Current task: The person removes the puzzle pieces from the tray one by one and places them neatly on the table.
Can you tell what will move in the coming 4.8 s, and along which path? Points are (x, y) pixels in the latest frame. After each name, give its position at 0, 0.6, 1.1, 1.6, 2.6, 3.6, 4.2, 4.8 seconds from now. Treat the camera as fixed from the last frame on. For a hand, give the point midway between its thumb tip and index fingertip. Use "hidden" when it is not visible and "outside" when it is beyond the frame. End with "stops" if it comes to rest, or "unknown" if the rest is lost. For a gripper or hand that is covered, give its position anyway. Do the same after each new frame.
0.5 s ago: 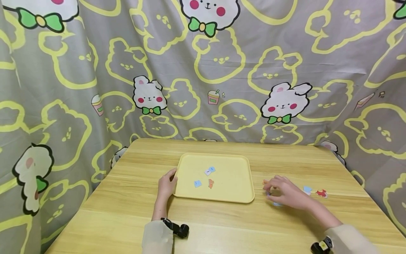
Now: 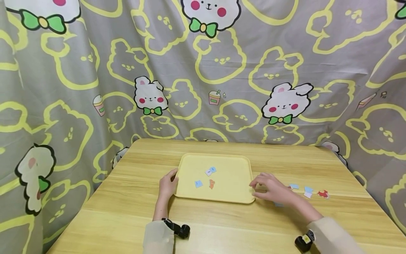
right hand: (252, 192) (232, 190) (218, 190) (214, 187) (210, 186) (209, 188) (209, 186) (213, 186)

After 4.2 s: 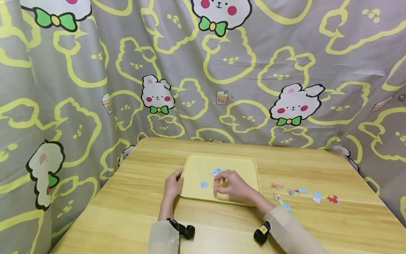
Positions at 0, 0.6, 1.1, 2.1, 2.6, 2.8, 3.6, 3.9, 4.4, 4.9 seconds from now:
orange puzzle piece: (216, 184) (220, 185) (228, 186) (248, 189) (262, 193) (267, 195) (290, 200) (298, 202) (300, 204) (300, 205)
right hand: (215, 187) (219, 187) (227, 188) (247, 192) (262, 196) (268, 198) (290, 204) (298, 206) stops

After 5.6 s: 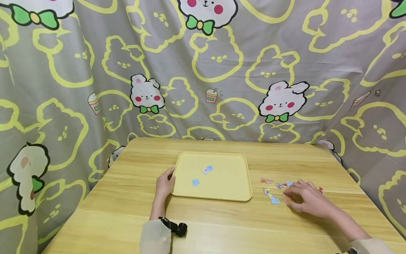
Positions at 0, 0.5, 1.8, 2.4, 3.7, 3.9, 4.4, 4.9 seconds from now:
right hand: (287, 201) (280, 193) (228, 177) (216, 176) (208, 171) stops

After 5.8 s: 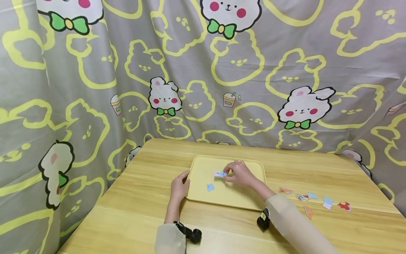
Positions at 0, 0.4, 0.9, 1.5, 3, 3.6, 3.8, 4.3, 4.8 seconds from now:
long blue and white puzzle piece: (220, 174) (220, 173) (222, 176) (230, 179) (259, 190) (279, 197) (285, 199) (299, 203) (314, 209)
right hand: (224, 177) (224, 177) (227, 180) (234, 183) (264, 195) (285, 203) (291, 205) (306, 209) (323, 216)

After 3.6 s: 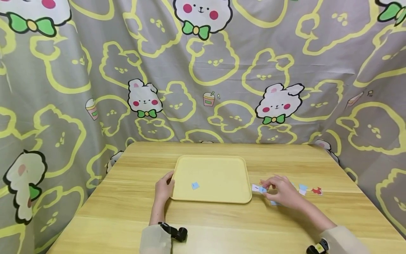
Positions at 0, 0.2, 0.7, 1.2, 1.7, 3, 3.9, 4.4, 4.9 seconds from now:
long blue and white puzzle piece: (259, 189) (264, 190) (276, 193) (290, 197) (301, 199) (302, 202) stops
right hand: (264, 194) (270, 195) (283, 198) (297, 202) (308, 204) (309, 209) (306, 205) (288, 198) (270, 193)

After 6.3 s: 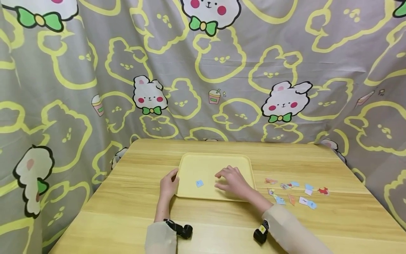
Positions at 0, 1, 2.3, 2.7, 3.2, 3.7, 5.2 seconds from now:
small light blue puzzle piece: (200, 183) (200, 183) (200, 184) (199, 184) (200, 181) (202, 180) (231, 180)
right hand: (215, 183) (200, 185) (201, 187) (200, 186) (201, 184) (204, 183) (233, 183)

